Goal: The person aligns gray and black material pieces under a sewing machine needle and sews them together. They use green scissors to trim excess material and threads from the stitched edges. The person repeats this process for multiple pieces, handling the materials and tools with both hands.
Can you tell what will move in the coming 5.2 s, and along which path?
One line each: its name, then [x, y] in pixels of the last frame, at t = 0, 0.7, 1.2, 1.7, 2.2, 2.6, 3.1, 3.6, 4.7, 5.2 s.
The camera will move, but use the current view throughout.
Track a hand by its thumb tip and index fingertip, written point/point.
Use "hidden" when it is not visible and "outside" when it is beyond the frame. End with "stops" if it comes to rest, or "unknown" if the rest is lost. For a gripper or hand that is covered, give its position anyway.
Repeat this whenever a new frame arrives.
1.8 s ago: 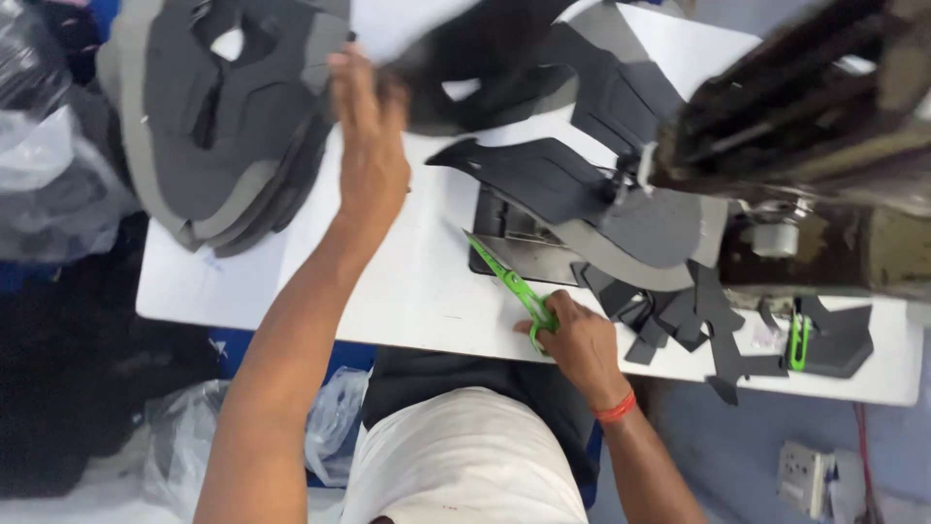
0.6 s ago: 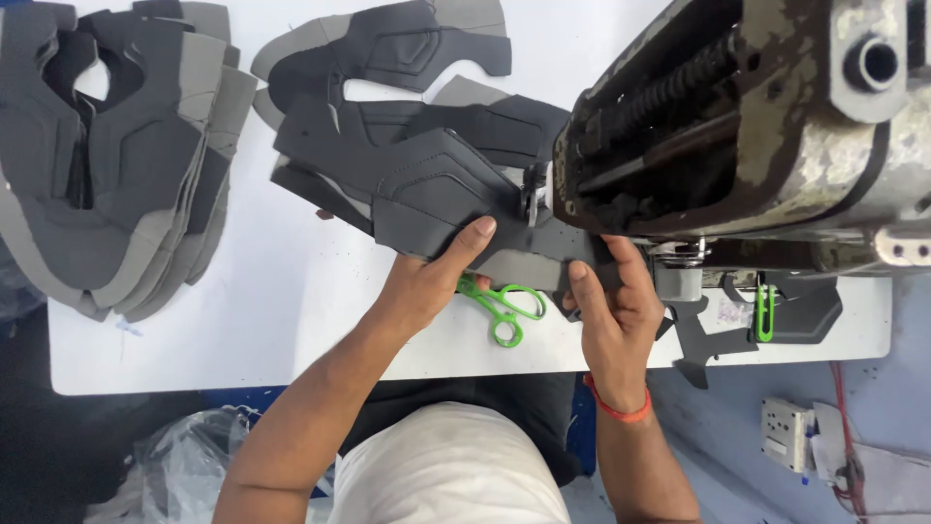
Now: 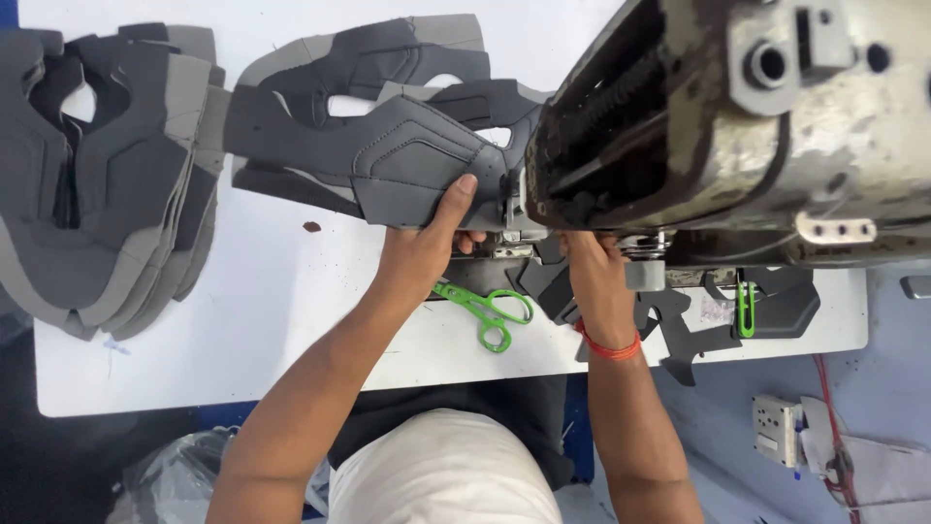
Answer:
gray and black shoe upper: [429, 160] [438, 179] stops
gray and black shoe upper: [76, 182] [76, 182] [76, 182] [76, 182] [18, 172] [31, 349] [541, 309] [497, 328] [504, 322] [500, 330]
black angled overlay strip: hidden [651, 276] [620, 267] [670, 298] [508, 362] [331, 426] [621, 369] [729, 343] [471, 357] [447, 362]
left hand: [468, 183]/[477, 193] [455, 384]/[432, 379] [462, 361]/[436, 368] [159, 231]/[152, 220] [52, 217]/outside outside [453, 393]/[457, 361] [454, 363]/[462, 342] [485, 389]/[479, 350] [458, 382]/[460, 346]
right hand: [577, 219]/[566, 241] [646, 304]/[650, 297] [616, 268]/[634, 262] [643, 365]/[667, 356] [541, 410]/[526, 396] [365, 472]/[351, 439] [587, 392]/[580, 389] [713, 383]/[748, 368] [493, 409]/[485, 378] [543, 377]/[537, 339]

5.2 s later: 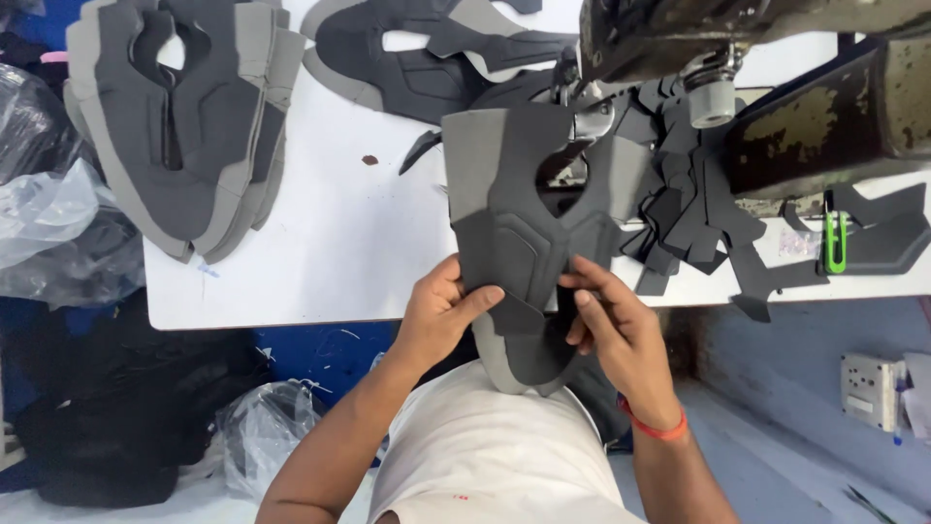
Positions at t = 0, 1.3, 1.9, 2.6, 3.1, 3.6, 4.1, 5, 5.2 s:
gray and black shoe upper: [541, 247] [541, 239] [553, 254] [566, 244] stops
black angled overlay strip: [487, 277] [479, 267] [473, 285] [470, 264] stops
left hand: [498, 293]/[501, 262] [494, 289]/[491, 265] [513, 323]/[513, 313] [515, 297]/[510, 285] [518, 299]/[514, 288] [520, 300]/[513, 287] [522, 298]/[515, 285] [521, 300]/[511, 283] [522, 304]/[508, 289]
right hand: [586, 293]/[580, 257] [541, 307]/[550, 273] [614, 304]/[651, 272] [605, 311]/[631, 265] stops

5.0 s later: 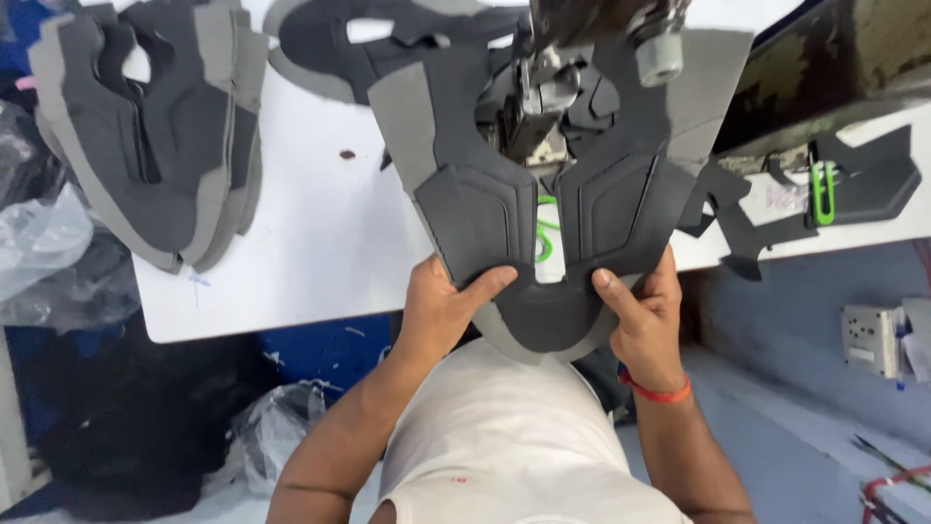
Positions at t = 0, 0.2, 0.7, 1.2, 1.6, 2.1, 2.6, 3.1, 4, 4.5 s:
gray and black shoe upper: [550, 211] [550, 213] [551, 209] [554, 211] [555, 214] [555, 214] [548, 219] [528, 236] [601, 224] [595, 224]
black angled overlay strip: [457, 240] [458, 243] [455, 239] [458, 241] [461, 246] [461, 247] [463, 250] [473, 271] [548, 255] [542, 254]
left hand: [509, 271]/[499, 256] [510, 276]/[496, 262] [508, 273]/[500, 258] [510, 277]/[502, 269] [512, 279]/[505, 268] [513, 281]/[507, 271] [511, 285]/[504, 273] [512, 302]/[512, 284] [571, 265]/[545, 229] [562, 261]/[525, 251]
right hand: [597, 275]/[624, 224] [597, 274]/[621, 224] [599, 274]/[626, 223] [603, 278]/[627, 228] [616, 272]/[632, 226] [616, 274]/[634, 227] [624, 262]/[645, 220] [549, 301]/[549, 264] [603, 304]/[664, 218] [599, 308]/[653, 222]

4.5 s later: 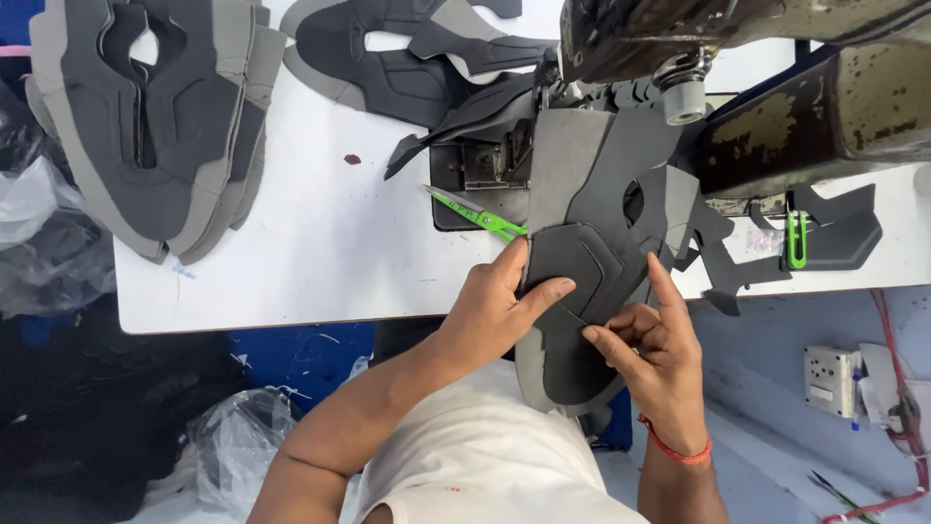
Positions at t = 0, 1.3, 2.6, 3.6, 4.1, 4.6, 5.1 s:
gray and black shoe upper: [599, 255] [590, 254] [570, 224] [565, 163] [561, 155] [557, 154] [551, 125]
black angled overlay strip: [547, 279] [538, 283] [522, 261] [526, 176] [525, 164] [527, 165] [526, 131]
left hand: [568, 287]/[532, 275] [554, 265]/[535, 266] [527, 216]/[503, 211] [532, 121]/[508, 99] [533, 172]/[493, 114] [522, 180]/[498, 123] [519, 140]/[492, 85]
right hand: [597, 334]/[652, 257] [586, 329]/[638, 253] [573, 307]/[618, 226] [579, 220]/[623, 133] [578, 204]/[622, 117] [583, 205]/[602, 170] [576, 158]/[591, 162]

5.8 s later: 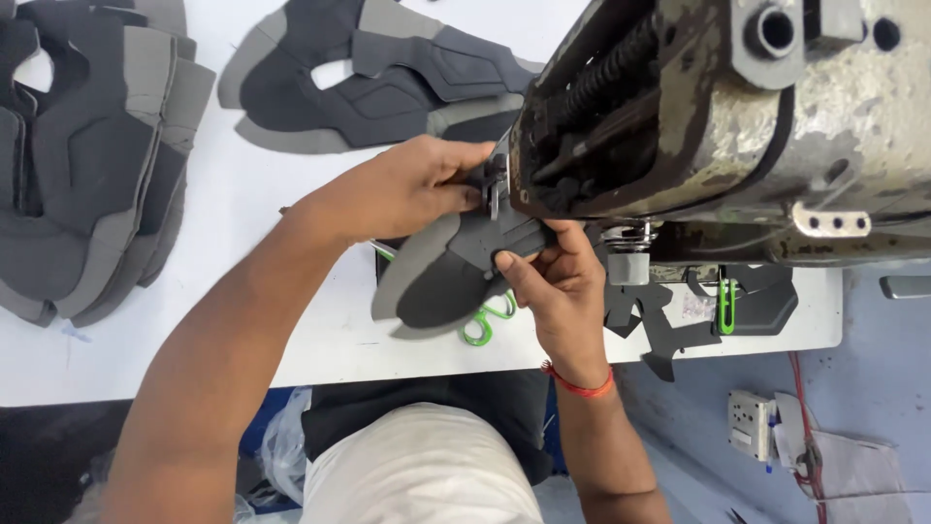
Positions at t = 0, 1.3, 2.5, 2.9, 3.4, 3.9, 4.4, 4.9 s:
gray and black shoe upper: [487, 233] [466, 229] [472, 210] [484, 206] [478, 202] [477, 199] [466, 187] [464, 195]
black angled overlay strip: [480, 233] [458, 239] [461, 171] [434, 180] [412, 186] [410, 187] [387, 183] [391, 197]
left hand: [480, 202]/[512, 179] [468, 255]/[433, 219] [474, 200]/[481, 142] [469, 213]/[478, 170] [466, 227]/[460, 179] [470, 228]/[457, 190] [466, 222]/[457, 190] [467, 229]/[453, 197]
right hand: [501, 257]/[518, 211] [514, 245]/[522, 212] [497, 281]/[483, 274] [574, 268]/[579, 257] [538, 276]/[550, 241] [553, 264]/[561, 254] [557, 233]/[562, 231] [558, 233]/[568, 214]

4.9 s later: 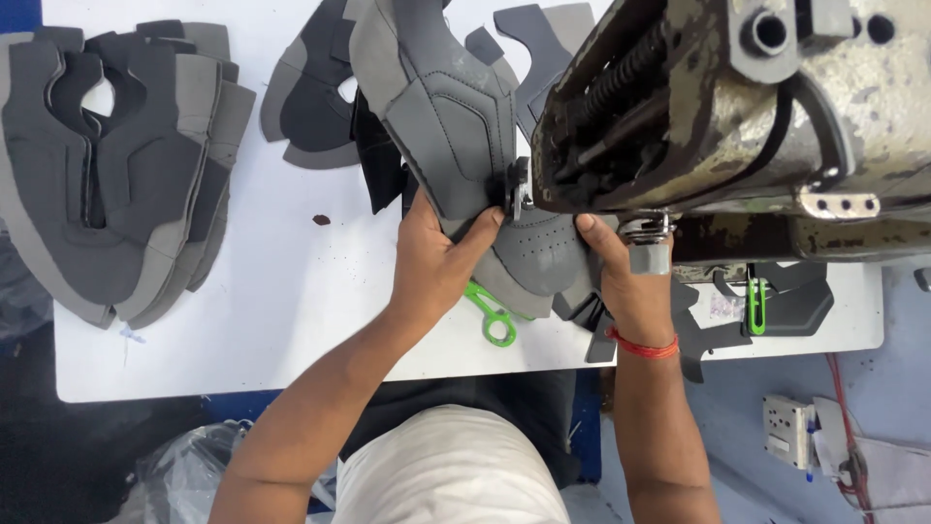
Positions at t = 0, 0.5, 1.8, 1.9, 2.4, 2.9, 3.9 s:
green scissors: [483, 303] [470, 286] [230, 498] [211, 507] [239, 492] [220, 503] [456, 321]
gray and black shoe upper: [378, 153] [378, 153] [226, 238] [240, 240] [251, 216] [270, 228] [345, 88]
black angled overlay strip: [436, 167] [414, 281] stops
left hand: [497, 214]/[483, 184] [381, 103]/[330, 62] [247, 326]/[188, 275] [272, 323]/[219, 277] [255, 316]/[194, 275] [289, 323]/[234, 282] [415, 329]/[410, 321]
right hand: [586, 219]/[595, 201] [507, 329]/[517, 320] [492, 404]/[416, 449] [466, 444]/[393, 458] [500, 401]/[428, 454] [419, 500]/[383, 444] [497, 318]/[506, 295]

